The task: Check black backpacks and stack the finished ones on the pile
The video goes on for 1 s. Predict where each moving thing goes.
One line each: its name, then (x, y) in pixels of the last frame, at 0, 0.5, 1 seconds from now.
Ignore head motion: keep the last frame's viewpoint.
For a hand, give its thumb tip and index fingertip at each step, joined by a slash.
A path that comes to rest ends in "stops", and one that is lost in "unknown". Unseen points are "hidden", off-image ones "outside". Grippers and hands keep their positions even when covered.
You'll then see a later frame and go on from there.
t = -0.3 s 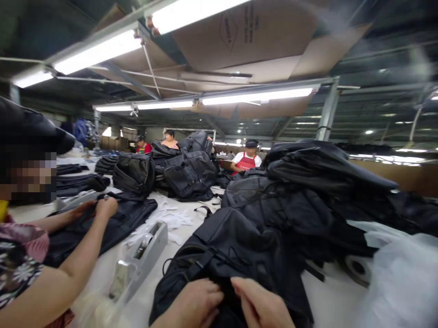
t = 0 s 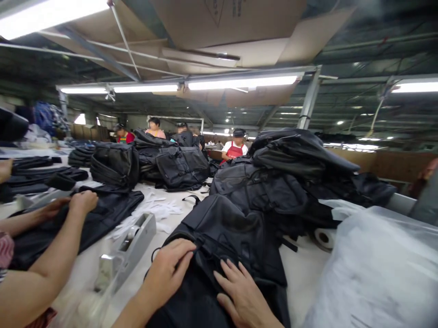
black backpack with buckled flap: (219, 260) (217, 249) (217, 250)
left hand: (191, 256)/(199, 258) (204, 290)/(205, 286) (210, 276)/(213, 269)
right hand: (220, 291)/(216, 268) (222, 289)/(212, 282) (225, 280)/(218, 284)

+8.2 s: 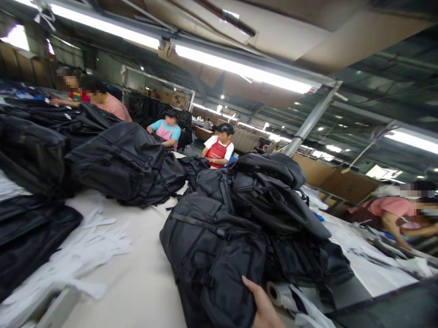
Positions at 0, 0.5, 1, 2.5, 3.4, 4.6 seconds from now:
black backpack with buckled flap: (214, 264) (189, 298) outside outside outside (163, 324)

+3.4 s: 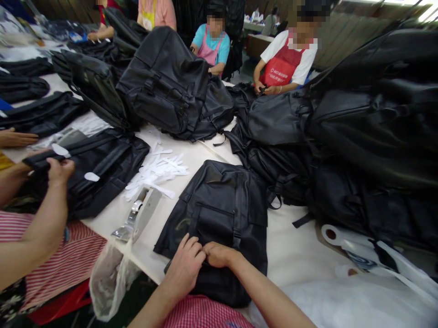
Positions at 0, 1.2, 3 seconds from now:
left hand: (200, 261)/(205, 259) (204, 275)/(202, 280) (223, 261)/(224, 261)
right hand: (206, 259)/(199, 262) (205, 253)/(206, 245) unknown

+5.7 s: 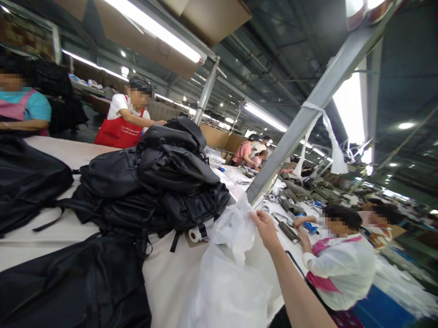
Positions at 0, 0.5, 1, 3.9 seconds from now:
black backpack with buckled flap: (79, 290) (79, 290) (79, 290) outside
small translucent white wrapping sheet: (236, 226) (238, 231) (242, 245) outside
right hand: (249, 213)/(250, 219) (253, 223)/(253, 224) (253, 227)/(251, 224) outside

